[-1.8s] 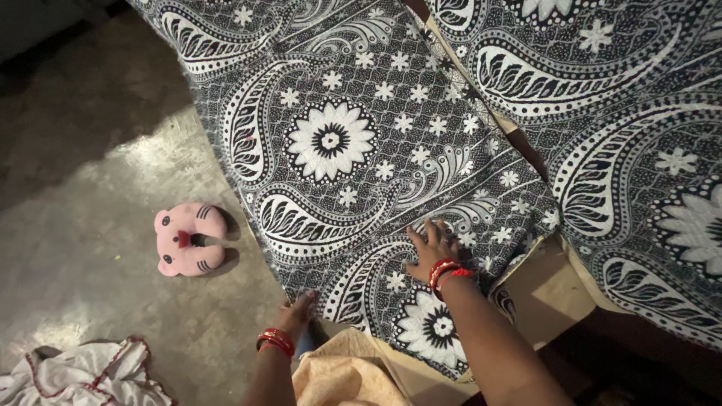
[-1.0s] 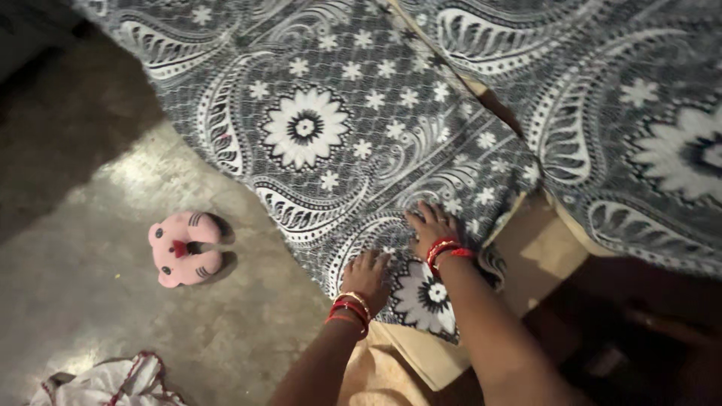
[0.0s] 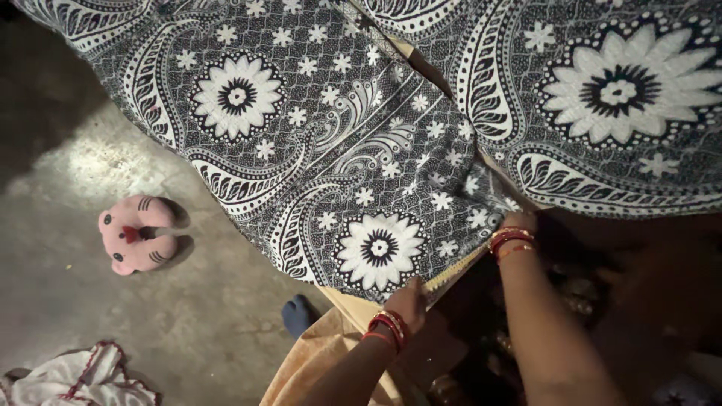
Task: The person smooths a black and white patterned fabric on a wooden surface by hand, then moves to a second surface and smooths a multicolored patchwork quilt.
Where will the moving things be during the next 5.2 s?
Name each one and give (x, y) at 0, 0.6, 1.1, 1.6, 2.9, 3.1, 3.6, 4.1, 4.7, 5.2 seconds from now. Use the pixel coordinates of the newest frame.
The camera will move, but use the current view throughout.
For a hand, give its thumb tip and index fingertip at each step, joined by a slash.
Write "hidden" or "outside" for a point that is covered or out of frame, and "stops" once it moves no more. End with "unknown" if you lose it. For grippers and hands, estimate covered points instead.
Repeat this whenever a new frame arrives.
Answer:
black and white patterned seat cover: (271, 115) (272, 130) (268, 125) (265, 120) (284, 83) (285, 82) stops
left hand: (422, 297)/(419, 287) (394, 361)/(400, 341) (401, 369)/(408, 353) (403, 363)/(402, 340) (368, 189)/(341, 123) (369, 186)/(341, 121) (367, 187)/(341, 122) stops
right hand: (508, 203)/(507, 200) (523, 224)/(521, 220) (526, 234)/(535, 210) (531, 250)/(551, 236) (402, 100)/(415, 57) (401, 97)/(417, 57) (395, 88)/(413, 60) (391, 67)/(388, 40) (371, 37)/(368, 50) (382, 57)/(404, 28)

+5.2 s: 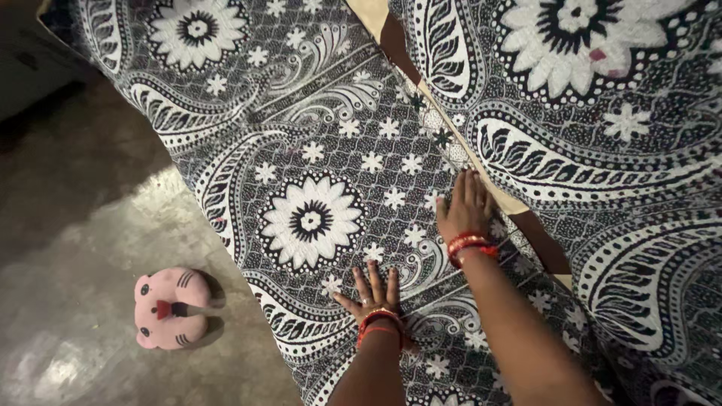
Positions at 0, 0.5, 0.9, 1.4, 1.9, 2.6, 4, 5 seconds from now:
left hand: (418, 357)/(391, 268) (416, 354)/(390, 267) (414, 352)/(388, 266) (412, 354)/(390, 266) (419, 291)/(398, 252) (293, 255)/(268, 251) (341, 238)/(315, 215) (342, 239)/(316, 215)
right hand: (440, 196)/(465, 168) (433, 209)/(463, 174) (434, 203)/(463, 169) (426, 224)/(448, 194) (429, 217)/(450, 188) (430, 219)/(450, 190) (438, 187)/(474, 164) (431, 180)/(449, 141)

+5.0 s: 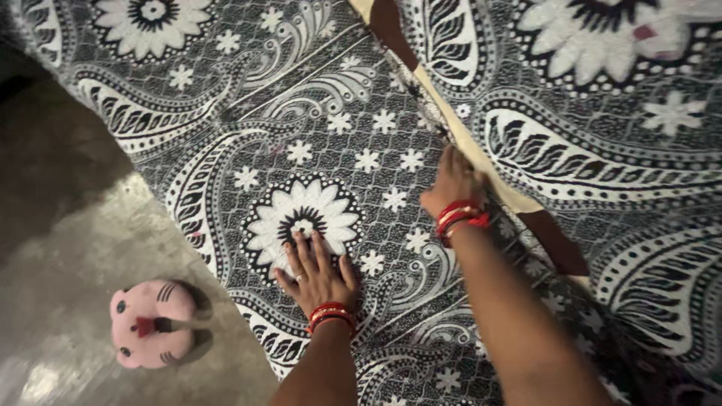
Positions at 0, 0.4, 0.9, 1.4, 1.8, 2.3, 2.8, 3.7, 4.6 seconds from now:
right hand: (435, 186)/(453, 142) (492, 192)/(497, 190) (524, 167)/(533, 175) (510, 173)/(511, 178) (364, 194)/(381, 154) (412, 164)/(441, 127) (417, 151)/(430, 125) (405, 152)/(429, 113) (415, 154)/(432, 110)

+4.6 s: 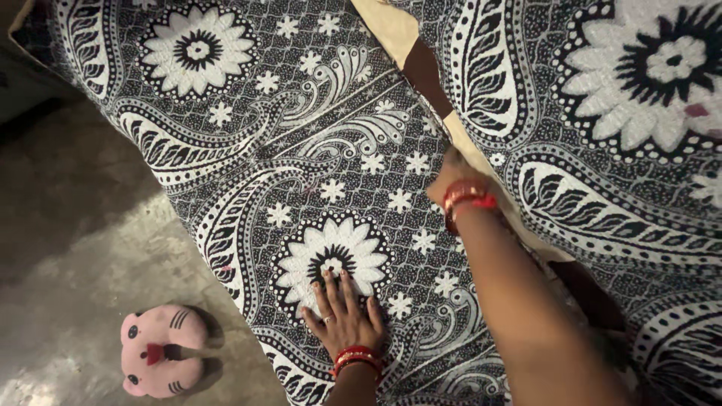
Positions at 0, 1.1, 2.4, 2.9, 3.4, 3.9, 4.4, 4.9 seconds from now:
right hand: (441, 188)/(460, 145) (433, 173)/(440, 118) (438, 151)/(433, 104) (430, 138)/(430, 113) (431, 147)/(429, 105) (426, 137)/(420, 91) (426, 142)/(423, 96) (449, 213)/(474, 178)

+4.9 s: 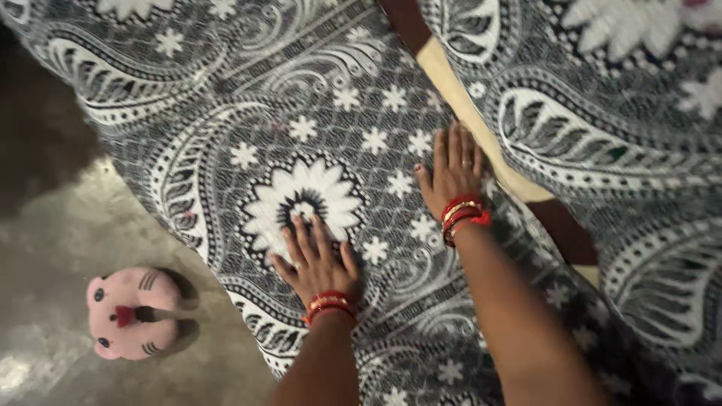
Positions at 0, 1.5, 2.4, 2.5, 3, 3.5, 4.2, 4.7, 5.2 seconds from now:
black and white patterned seat cover: (331, 208) (265, 232) (298, 323) (304, 322) (319, 315) (319, 329) (306, 300) (273, 265) (265, 272)
left hand: (345, 245)/(311, 218) outside outside outside outside outside outside outside outside
right hand: (421, 166)/(446, 129) (497, 397)/(543, 385) outside outside outside outside outside outside/(645, 397) outside/(641, 400)

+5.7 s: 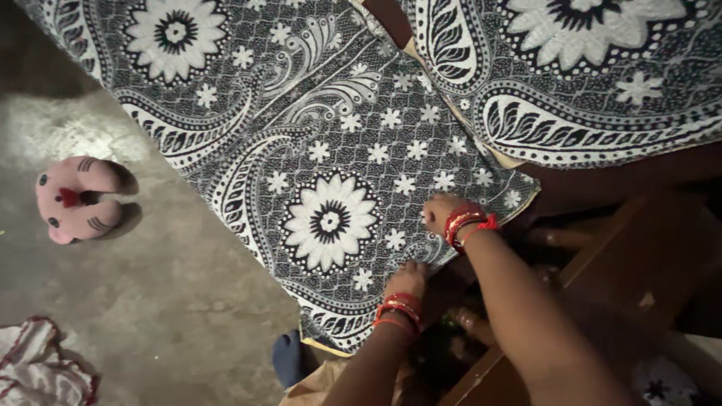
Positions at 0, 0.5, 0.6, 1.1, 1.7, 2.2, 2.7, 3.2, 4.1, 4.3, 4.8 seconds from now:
black and white patterned seat cover: (231, 77) (245, 76) (243, 79) (246, 89) (257, 84) (252, 99) (252, 117) (255, 117) (249, 112) (246, 102) (243, 84)
left hand: (420, 272)/(421, 266) (427, 292)/(432, 282) (414, 296)/(416, 286) (391, 293)/(396, 280) (395, 259)/(387, 221) (256, 248)/(227, 236) (236, 255)/(215, 251) (217, 259)/(210, 254) (344, 242)/(312, 202) (380, 234)/(339, 178) (384, 240)/(339, 180)
right hand: (432, 225)/(432, 221) (431, 220)/(434, 218) (432, 214)/(437, 212) (430, 220)/(438, 208) (427, 224)/(437, 206) (427, 227)/(438, 207) (424, 225)/(435, 207) (423, 224)/(436, 209) (421, 232)/(432, 216) stops

